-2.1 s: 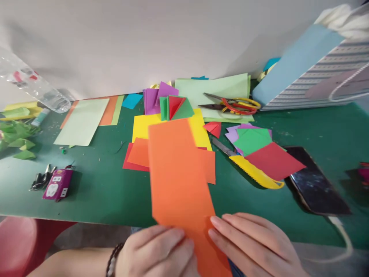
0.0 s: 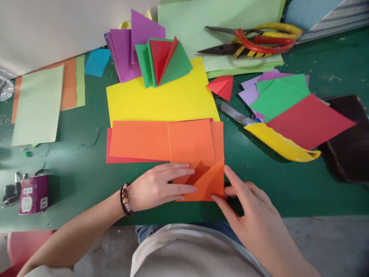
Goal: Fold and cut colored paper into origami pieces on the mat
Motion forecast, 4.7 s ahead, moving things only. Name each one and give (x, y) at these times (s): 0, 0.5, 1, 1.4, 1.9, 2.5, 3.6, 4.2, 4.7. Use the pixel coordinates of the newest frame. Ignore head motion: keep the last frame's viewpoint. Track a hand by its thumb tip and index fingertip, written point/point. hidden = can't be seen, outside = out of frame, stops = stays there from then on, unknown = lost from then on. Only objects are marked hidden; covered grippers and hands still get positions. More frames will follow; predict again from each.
orange paper strip with folded corner: (196, 162) (194, 161) (195, 161) (191, 162) stops
left hand: (185, 195)/(195, 190) (185, 200)/(195, 188) (183, 202)/(194, 186) (183, 200)/(195, 187) (183, 200)/(194, 185) (185, 202)/(194, 186) (184, 202)/(198, 180) (185, 203)/(198, 181) (188, 203)/(198, 180)
right hand: (218, 194)/(224, 167) (218, 193)/(221, 167) (217, 193)/(220, 168) (222, 192)/(214, 176) (213, 174)/(200, 169) (211, 170)/(200, 170) (217, 171)/(204, 166) (216, 154)/(207, 144) (220, 157)/(208, 146)

